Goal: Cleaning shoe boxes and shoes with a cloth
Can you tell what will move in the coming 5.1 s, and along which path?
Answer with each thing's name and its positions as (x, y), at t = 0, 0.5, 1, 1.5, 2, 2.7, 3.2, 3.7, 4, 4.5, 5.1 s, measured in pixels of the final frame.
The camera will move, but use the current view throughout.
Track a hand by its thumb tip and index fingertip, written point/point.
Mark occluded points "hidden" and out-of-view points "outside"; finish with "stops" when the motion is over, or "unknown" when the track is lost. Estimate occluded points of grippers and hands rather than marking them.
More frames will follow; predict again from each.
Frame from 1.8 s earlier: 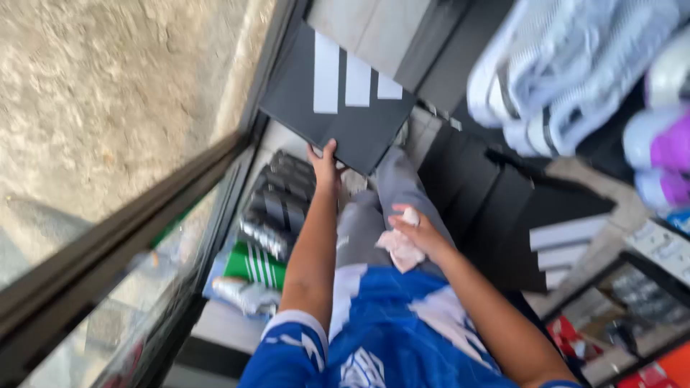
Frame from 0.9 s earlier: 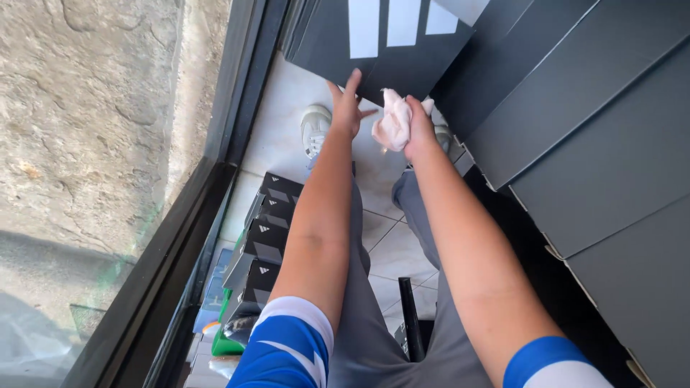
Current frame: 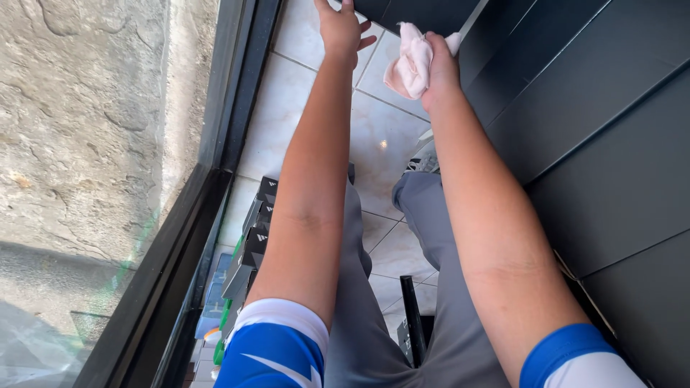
pale pink cloth: (412, 63) (407, 82) (406, 268) outside outside outside outside outside outside outside outside
black shoe box with white stripes: (415, 11) (414, 34) (510, 92) outside hidden hidden hidden hidden hidden hidden hidden
left hand: (346, 2)/outside (348, 21)/(341, 13) (392, 242)/(397, 227) outside outside outside outside outside outside outside outside
right hand: (433, 37)/(422, 39) (428, 59)/(426, 59) (398, 274)/(432, 235) outside outside outside outside outside outside outside outside

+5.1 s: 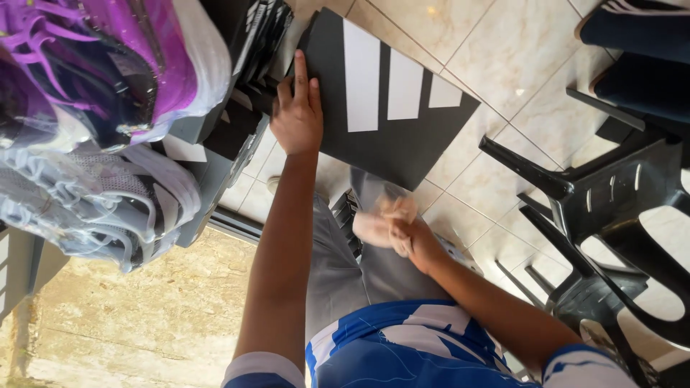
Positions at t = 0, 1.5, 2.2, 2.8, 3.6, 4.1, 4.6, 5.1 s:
pale pink cloth: (384, 222) (313, 46) (382, 178) (346, 265) (256, 238) (250, 172) (278, 206) (266, 144)
black shoe box with white stripes: (383, 99) (375, 91) (370, 92) (369, 148) (341, 190) (332, 179) (337, 171) (351, 171)
left hand: (312, 78)/(297, 55) (306, 25)/(299, 9) (376, 167)/(381, 169) (335, 276)/(332, 251) (267, 239)/(212, 229) (276, 243)/(216, 228) (273, 231)/(220, 217) (291, 237)/(228, 225)
right hand: (397, 221)/(399, 232) (385, 114)/(423, 60) (385, 105)/(428, 53) (391, 251)/(387, 202) (262, 244)/(252, 232) (264, 187)/(252, 177) (286, 222)/(285, 207) (270, 157)/(261, 142)

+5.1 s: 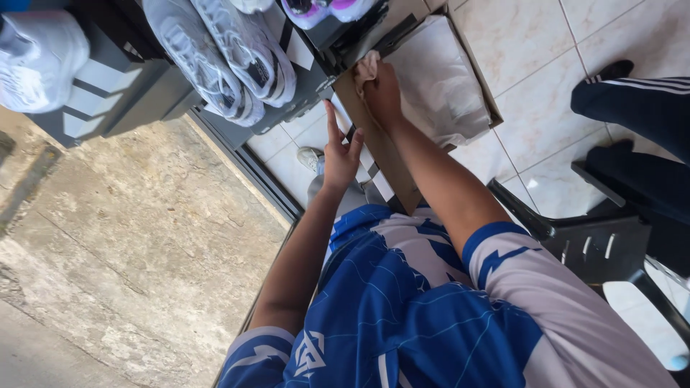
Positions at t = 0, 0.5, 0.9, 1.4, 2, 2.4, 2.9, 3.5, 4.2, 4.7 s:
pale pink cloth: (367, 69) (523, 188) (465, 173) (479, 192) (469, 186) (246, 217) (269, 168) (290, 138) (275, 134) (302, 172)
black shoe box with white stripes: (420, 102) (456, 87) (449, 92) (449, 116) (340, 162) (189, 223) (222, 157) (243, 132) (242, 129) (235, 127)
left hand: (360, 134)/(325, 106) (432, 90)/(425, 55) (414, 59)/(388, 56) (425, 90)/(398, 84) (257, 229)/(239, 186) (195, 272)/(191, 256) (212, 192)/(212, 185) (218, 153)/(220, 147) (217, 148)/(218, 147) (260, 157)/(259, 157)
right hand: (365, 78)/(362, 67) (520, 168)/(522, 178) (470, 138)/(464, 150) (478, 163)/(481, 157) (454, 177)/(441, 146) (219, 208)/(231, 198) (254, 157)/(265, 153) (281, 123)/(284, 121) (264, 114)/(276, 120) (288, 164)/(295, 160)

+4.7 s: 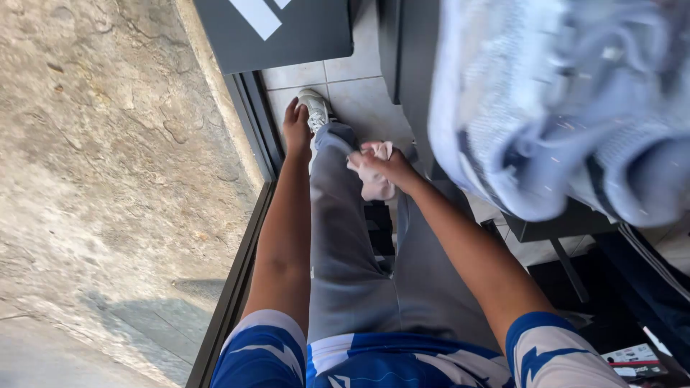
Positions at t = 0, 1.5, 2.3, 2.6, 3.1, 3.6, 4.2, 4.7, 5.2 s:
pale pink cloth: (375, 175) (665, 116) (606, 136) (561, 191) (549, 210) (525, 233) (561, 165) (559, 216) (599, 100)
black shoe box with white stripes: (561, 226) (669, 201) (628, 198) (624, 188) (612, 184) (622, 188) (602, 185) (644, 191) (586, 178)
left hand: (303, 105)/(295, 98) (603, 133)/(596, 103) (589, 129)/(585, 107) (585, 127)/(582, 108) (587, 126)/(583, 106) (614, 126)/(595, 107) (607, 127)/(588, 102) (557, 211)/(567, 204) (629, 91)/(602, 90)
right hand: (363, 157)/(365, 146) outside/(679, 91) (636, 138)/(615, 135) (537, 209)/(559, 193) (512, 213)/(553, 206) (548, 236)/(524, 223) (540, 161)/(540, 149) (575, 242)/(544, 234) (564, 205)/(575, 218)

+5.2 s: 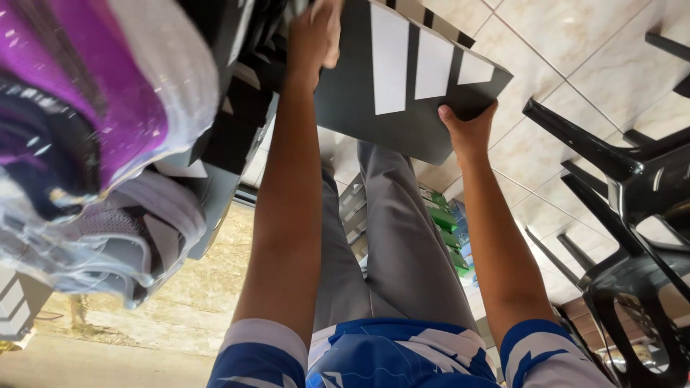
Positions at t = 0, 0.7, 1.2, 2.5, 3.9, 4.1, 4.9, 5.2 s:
pale pink cloth: (329, 32) (320, 60) hidden (386, 146) (511, 143) (584, 133) (489, 170) (512, 235)
black shoe box with white stripes: (404, 81) (418, 71) (403, 121) (368, 145) (412, 100) (433, 65) (421, 97) (430, 179)
left hand: (325, 11)/(330, 16) (310, 61)/(317, 69) unknown
right hand: (429, 108)/(476, 93) (445, 100)/(485, 87) (519, 205)/(487, 197) (387, 155)/(374, 124) (513, 159)/(495, 132) (601, 105)/(630, 64) (477, 153)/(479, 145) (502, 229)/(498, 218)

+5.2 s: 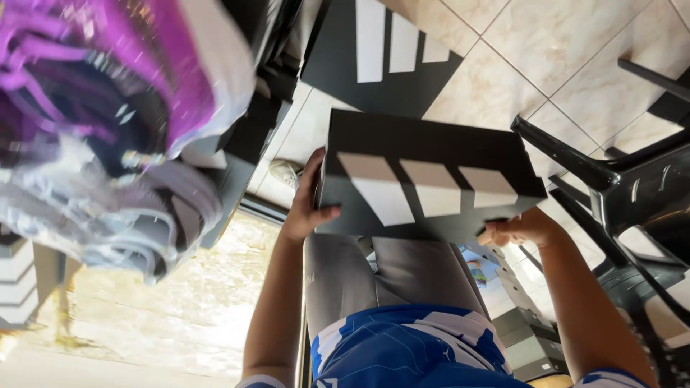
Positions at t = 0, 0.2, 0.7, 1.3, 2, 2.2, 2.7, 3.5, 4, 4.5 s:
pale pink cloth: (500, 234) (472, 254) (332, 275) (267, 195) (226, 203) (215, 208) (216, 201) (338, 182) (387, 77) (421, 71)
black shoe box with white stripes: (426, 178) (375, 220) (272, 271) (206, 208) (187, 200) (184, 201) (178, 198) (165, 221) hidden hidden
left hand: (346, 213)/(328, 152) (302, 275)/(274, 219) (237, 313)/(228, 283) (182, 245)/(179, 229) (163, 230)/(169, 226) (158, 226)/(165, 224) (157, 226)/(166, 219) (275, 228)/(273, 222) (339, 112)/(330, 87) (324, 80)/(303, 51)
right hand: (492, 228)/(488, 218) (459, 248)/(462, 246) (315, 282)/(333, 272) (249, 175)/(257, 179) (210, 188)/(219, 183) (199, 189)/(208, 189) (202, 185)/(211, 177) (329, 171)/(335, 156) (381, 91)/(401, 62) (389, 92)/(399, 63)

